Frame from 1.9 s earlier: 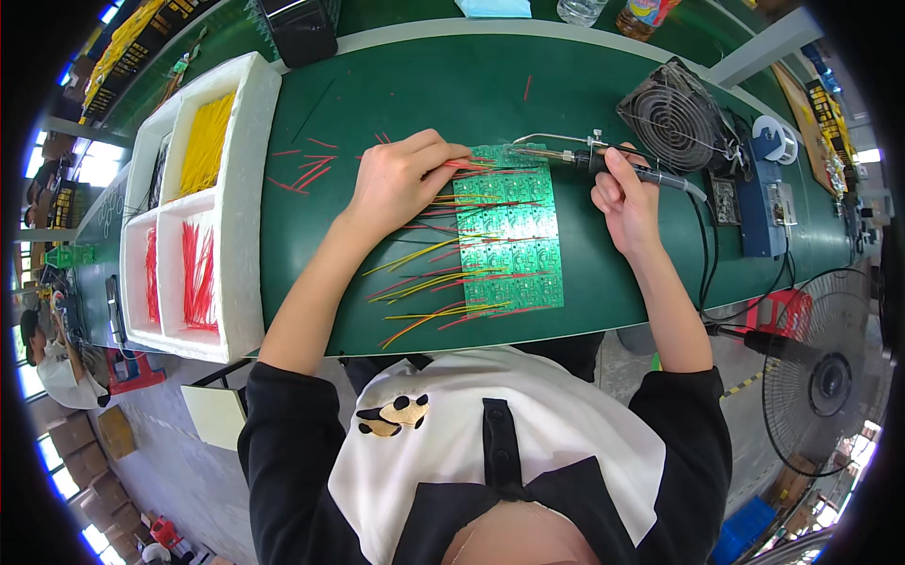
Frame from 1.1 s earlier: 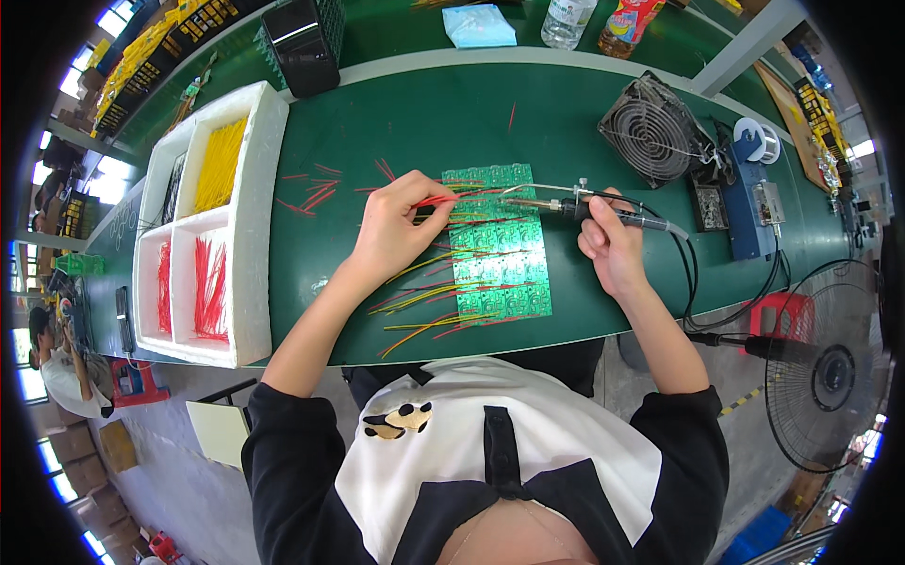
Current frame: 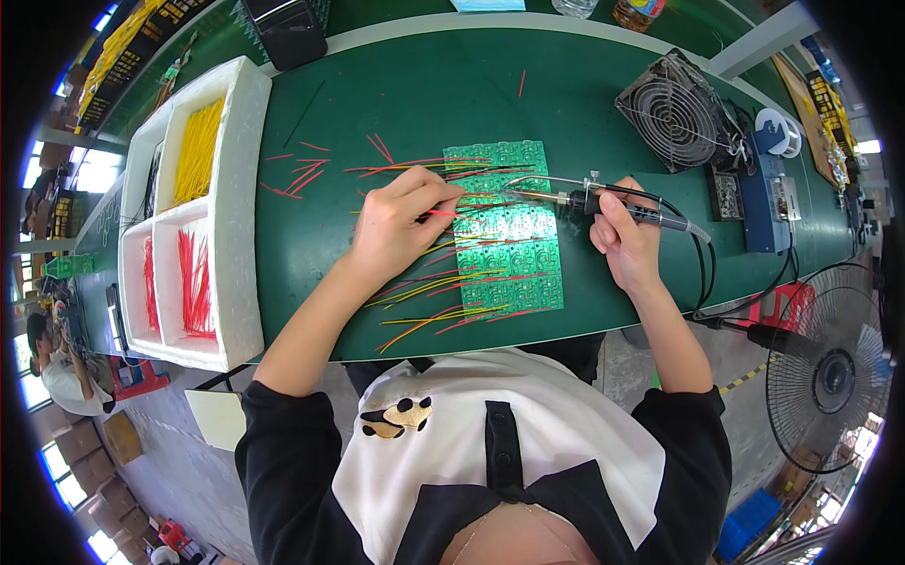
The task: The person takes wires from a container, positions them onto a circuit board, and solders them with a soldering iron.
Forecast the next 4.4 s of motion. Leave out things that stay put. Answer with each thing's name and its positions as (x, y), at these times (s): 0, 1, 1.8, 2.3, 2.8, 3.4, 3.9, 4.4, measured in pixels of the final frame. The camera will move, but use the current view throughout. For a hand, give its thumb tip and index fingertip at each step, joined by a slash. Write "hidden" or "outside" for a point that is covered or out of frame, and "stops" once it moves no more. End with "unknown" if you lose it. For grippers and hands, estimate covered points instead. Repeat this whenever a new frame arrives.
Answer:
soldering iron with solder feed tube: (600, 205) (609, 200) (626, 191) (605, 188) (644, 209) (606, 195) (594, 202) (597, 203)
small bunch of red wires: (445, 210) (450, 207) (431, 188) (410, 173) (429, 172) (465, 194) stops
left hand: (450, 201)/(456, 193) (448, 199)/(455, 190) (429, 191)/(433, 183) (414, 175)/(419, 169) (421, 184)/(407, 174) (441, 203)/(457, 193) stops
right hand: (607, 196)/(610, 205) (615, 188)/(616, 199) (596, 184)/(593, 191) (612, 187)/(611, 191) (649, 196)/(638, 199) (609, 182)/(616, 197) (598, 191)/(605, 199) (601, 191)/(608, 202)

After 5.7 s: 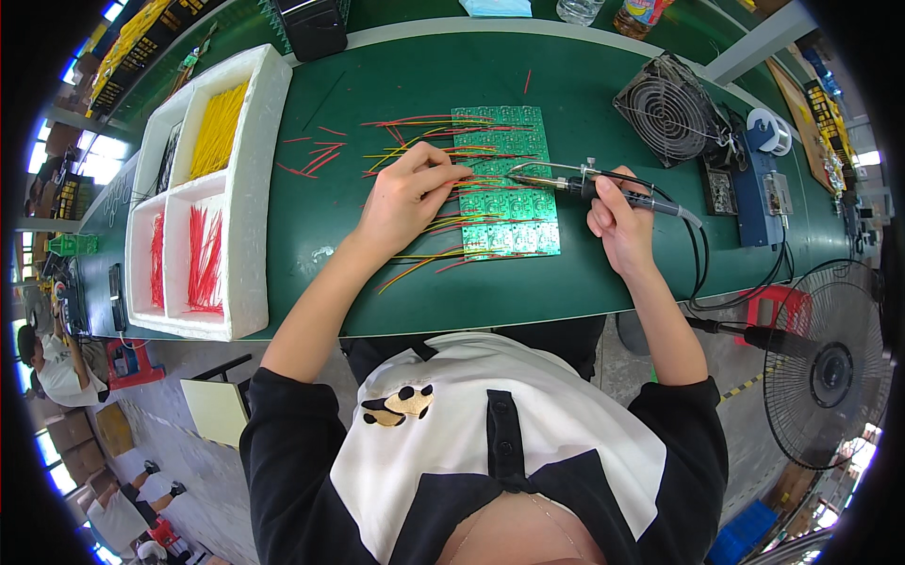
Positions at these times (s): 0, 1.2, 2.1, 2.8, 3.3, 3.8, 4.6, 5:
soldering iron with solder feed tube: (597, 191) (614, 219) (608, 230) (604, 229) (602, 232) (600, 233) (623, 232) (621, 256)
small bunch of red wires: (472, 179) (471, 211) (482, 209) (482, 209) (483, 211) (486, 211) (485, 210) (467, 219)
left hand: (451, 182)/(466, 172) (455, 210)/(463, 204) (468, 213)/(473, 205) (470, 214)/(473, 209) (468, 219)/(477, 210) (467, 221)/(476, 211) (464, 223)/(478, 209) (447, 223)/(460, 196)
right hand: (602, 179)/(609, 190) (619, 208)/(622, 221) (612, 220)/(615, 231) (612, 220)/(616, 233) (608, 223)/(611, 233) (605, 224)/(607, 233) (634, 225)/(633, 235) (630, 247)/(630, 255)

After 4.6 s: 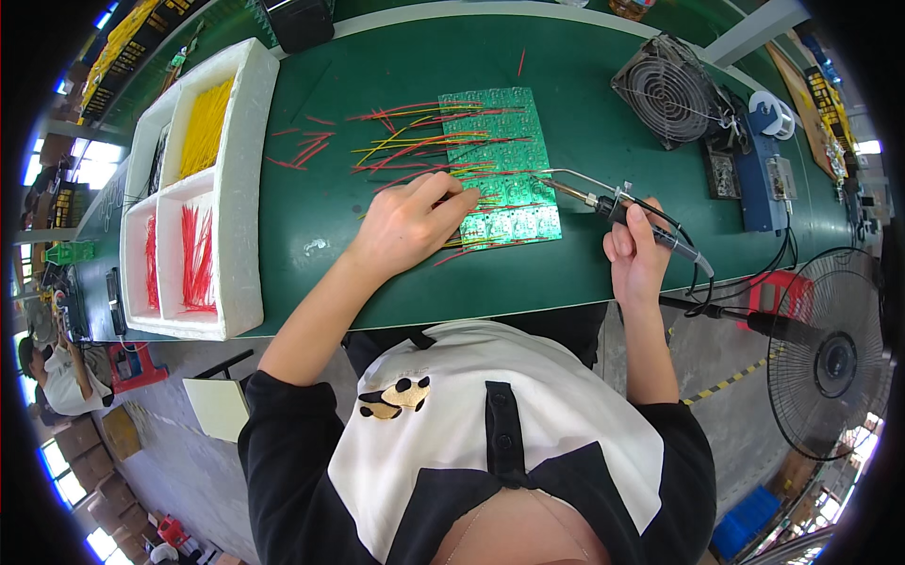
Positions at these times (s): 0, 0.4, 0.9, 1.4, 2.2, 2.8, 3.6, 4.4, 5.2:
soldering iron with solder feed tube: (624, 216) (621, 241) (619, 225) (615, 218) (613, 222) (606, 225) stops
small bunch of red wires: (479, 196) (460, 206) (455, 183) (463, 191) (468, 201) (470, 200) stops
left hand: (458, 209)/(471, 195) (440, 211)/(452, 183) (445, 188)/(446, 182) (448, 196)/(444, 188) (445, 209)/(453, 202) (444, 208)/(455, 199) stops
right hand: (634, 209)/(634, 219) (631, 232)/(631, 240) (630, 216)/(631, 229) (624, 210)/(622, 218) (623, 216)/(622, 226) (619, 217)/(620, 228) (609, 217)/(611, 226) stops

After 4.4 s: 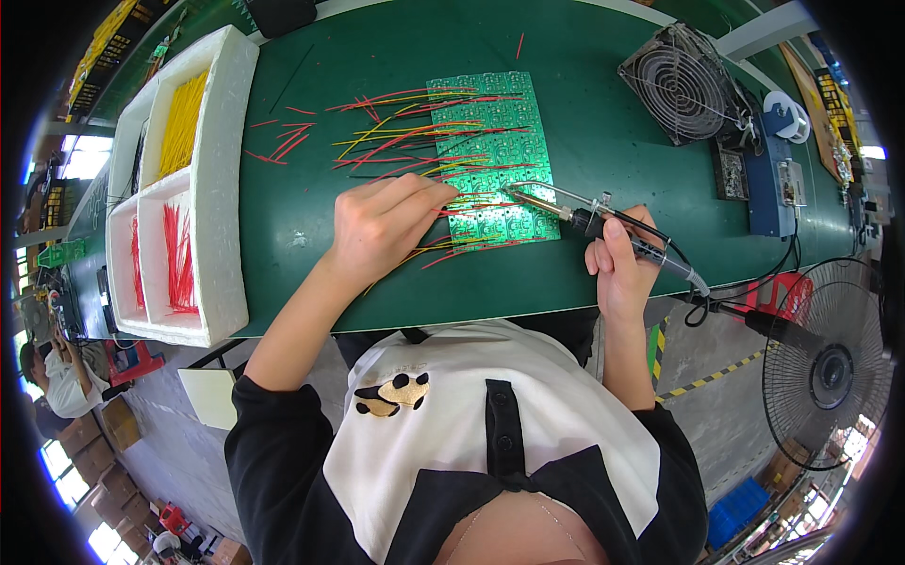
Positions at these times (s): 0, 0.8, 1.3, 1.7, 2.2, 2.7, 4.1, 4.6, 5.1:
soldering iron with solder feed tube: (602, 229) (599, 228) (598, 227) (606, 227) (614, 227) (622, 253) (605, 260) (616, 252) (620, 249)
small bunch of red wires: (464, 194) (464, 193) (465, 193) (464, 192) (434, 210) (461, 222) (472, 233) stops
left hand: (433, 202)/(444, 194) (433, 201)/(447, 190) (433, 202)/(447, 191) (432, 201)/(446, 190) (431, 193)/(433, 182) (442, 238)/(451, 230) (445, 243)/(459, 235) (443, 239)/(458, 230) (451, 234)/(458, 227)

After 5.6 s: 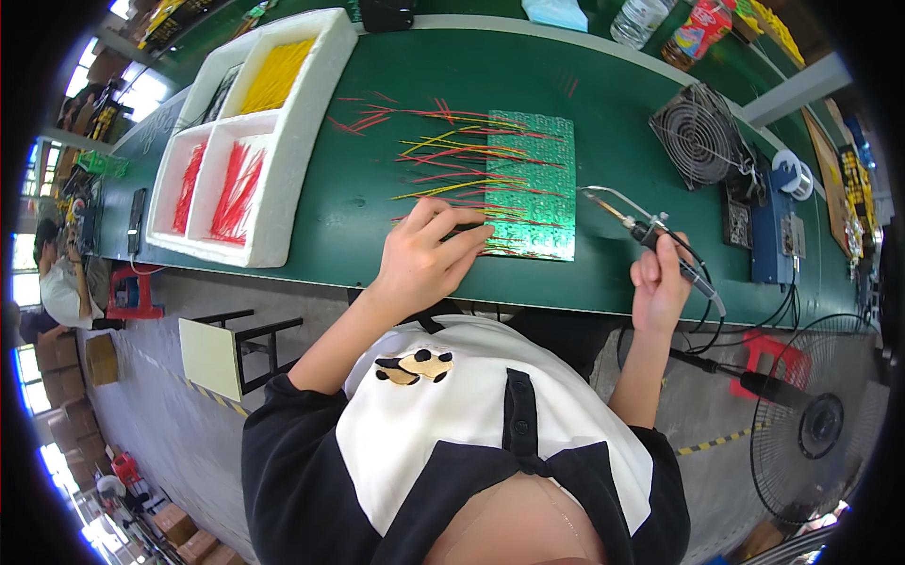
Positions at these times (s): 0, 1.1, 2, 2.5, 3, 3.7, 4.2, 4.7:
soldering iron with solder feed tube: (655, 243) (662, 230) (656, 227) (660, 229) (655, 232) (665, 231) stops
left hand: (472, 248)/(486, 235) (256, 161)/(246, 158) (244, 158)/(238, 157) (298, 76)/(292, 75) (281, 70)/(278, 68) (216, 90)/(214, 87) (235, 97)/(231, 96) (226, 84)/(224, 83)

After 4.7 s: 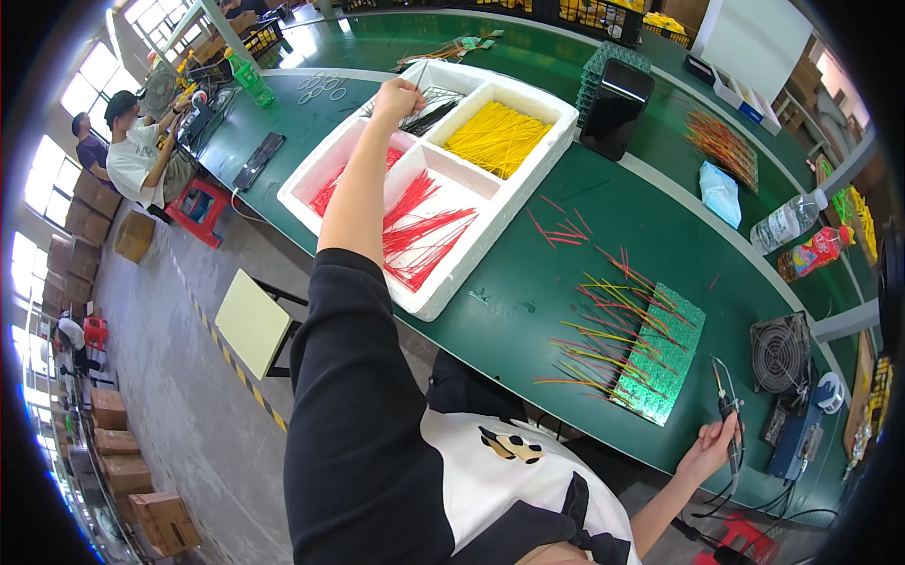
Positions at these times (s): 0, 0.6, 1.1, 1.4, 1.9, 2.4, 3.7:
soldering iron with solder feed tube: (730, 412) (727, 422) (724, 406) (713, 415) (704, 417) (700, 417) (712, 429)
small bunch of black wires: (420, 82) (436, 86) (639, 330) (638, 341) (631, 351) stops
left hand: (422, 97)/(419, 94) (427, 98)/(421, 97) (632, 325)/(640, 320) (635, 343)/(643, 338) stops
right hand: (735, 418)/(731, 417) (734, 424)/(729, 426) (731, 410)/(730, 402) (723, 412)/(716, 412) (710, 414)/(705, 418) (707, 413)/(703, 420) (721, 426)/(714, 429)

